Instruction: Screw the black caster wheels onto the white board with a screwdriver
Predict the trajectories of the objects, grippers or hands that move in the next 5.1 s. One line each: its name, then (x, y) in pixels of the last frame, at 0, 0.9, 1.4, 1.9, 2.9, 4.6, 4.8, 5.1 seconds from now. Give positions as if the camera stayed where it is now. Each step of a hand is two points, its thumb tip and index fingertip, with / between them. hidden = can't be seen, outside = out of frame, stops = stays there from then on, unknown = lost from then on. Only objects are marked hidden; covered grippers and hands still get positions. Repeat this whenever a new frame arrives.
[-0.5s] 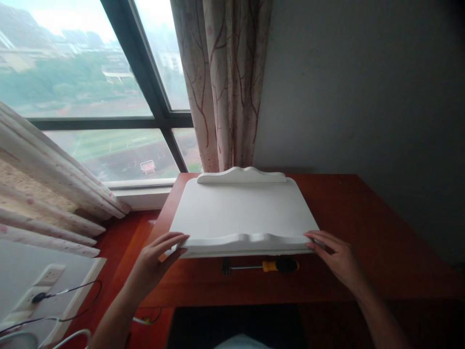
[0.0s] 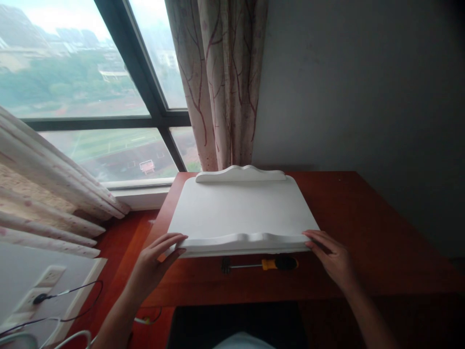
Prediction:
white scalloped rail: (245, 241) (245, 241) (245, 240) (246, 241) (245, 246) hidden (247, 254) hidden
left hand: (184, 249)/(186, 239) (184, 249)/(185, 238) (184, 248)/(186, 239) (174, 219)/(170, 215) (186, 209)/(188, 212) unknown
right hand: (308, 243)/(303, 236) (307, 243)/(302, 236) (307, 243)/(304, 236) (320, 217)/(317, 213) (299, 208)/(298, 212) unknown

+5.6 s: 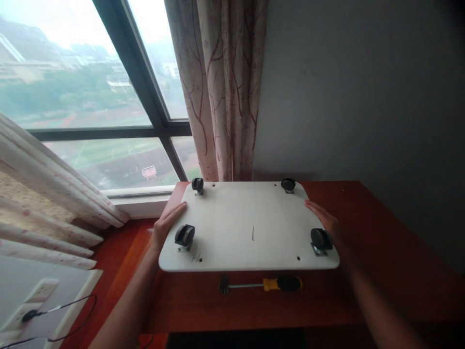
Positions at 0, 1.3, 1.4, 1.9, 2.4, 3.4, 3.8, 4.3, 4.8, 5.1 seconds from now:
yellow and black screwdriver: (267, 284) (267, 284) (267, 284) (267, 284) (270, 285) (280, 288) (298, 292) (323, 291) (347, 259) (342, 240)
left hand: (185, 215)/(186, 207) (178, 224)/(180, 219) (179, 244)/(179, 238) (215, 292)/(222, 289) (224, 293)/(229, 284) (240, 289)/(245, 289) (251, 287)/(253, 286) (261, 277)/(264, 276) (291, 256)/(294, 254) (305, 249)/(307, 245)
right hand: (313, 218)/(304, 206) (321, 218)/(318, 212) (331, 235)/(327, 230) (293, 290)/(283, 281) (285, 288)/(274, 283) (295, 292)/(284, 285) (320, 299)/(306, 290) (348, 303)/(332, 293) (356, 254)/(346, 240) (325, 218)/(332, 216)

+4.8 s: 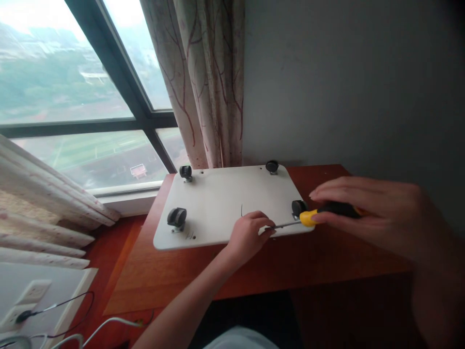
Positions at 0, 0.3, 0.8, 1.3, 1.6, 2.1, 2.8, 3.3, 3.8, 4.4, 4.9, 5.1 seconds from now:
yellow and black screwdriver: (310, 218) (305, 203) (303, 205) (300, 206) (298, 207) (297, 210) (298, 211) stops
small dark screw: (268, 229) hidden hidden hidden hidden (281, 226) stops
left hand: (273, 231)/(276, 230) (287, 225)/(288, 221) (286, 227)/(287, 224) (283, 227)/(284, 226) (282, 227)/(282, 228) (247, 240)/(253, 238) (199, 261)/(207, 243) stops
right hand: (320, 215)/(311, 205) (294, 188)/(301, 186) (291, 190)/(299, 192) (289, 192)/(296, 193) (287, 193)/(294, 198) (303, 205)/(294, 199) (303, 206)/(297, 190) (311, 212)/(296, 194) (314, 207)/(298, 191) (309, 208)/(298, 187) (306, 201)/(307, 181) (310, 208)/(295, 186)

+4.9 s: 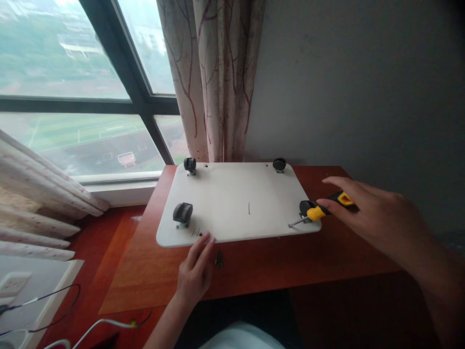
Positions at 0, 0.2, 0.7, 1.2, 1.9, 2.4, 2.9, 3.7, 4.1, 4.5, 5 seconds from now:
yellow and black screwdriver: (316, 213) (316, 214) (314, 210) (330, 213) (314, 235) (311, 237) (308, 237) (299, 241) (301, 241) (299, 246) (314, 175)
small dark screw: hidden hidden hidden hidden hidden hidden (246, 254) (245, 259) (245, 259) (248, 258) (267, 199)
left hand: (205, 258)/(213, 241) (205, 258)/(213, 241) (206, 258)/(213, 241) (204, 266)/(215, 251) (220, 265)/(226, 260) (231, 263)/(239, 260) (244, 262)/(248, 260) (247, 262)/(250, 259) (246, 263)/(247, 261) (250, 263)/(251, 260) (272, 203)/(276, 194)
right hand: (325, 202)/(325, 181) (331, 210)/(315, 187) (320, 201)/(319, 179) (349, 200)/(348, 182) (326, 228)/(322, 212) (321, 230)/(317, 212) (322, 233)/(318, 215) (318, 234)/(315, 220) (321, 232)/(318, 219) (316, 253)/(312, 233) (326, 163)/(320, 142)

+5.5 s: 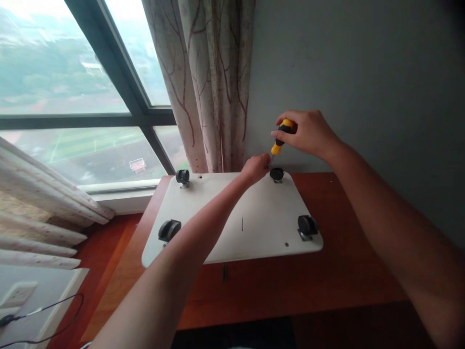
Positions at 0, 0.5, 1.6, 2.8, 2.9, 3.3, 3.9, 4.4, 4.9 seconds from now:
small dark screw: (265, 189) (268, 172) (264, 175) stops
left hand: (267, 170)/(270, 164) (265, 173)/(268, 170) (202, 279)/(215, 263) (200, 281)/(209, 263) stops
right hand: (271, 133)/(274, 128) (271, 137)/(276, 133) (270, 141)/(266, 133) (270, 139)/(274, 135) (271, 144)/(270, 137) (273, 141)/(272, 138) (277, 145)/(274, 136) (275, 144)/(269, 135) (274, 146)/(266, 137)

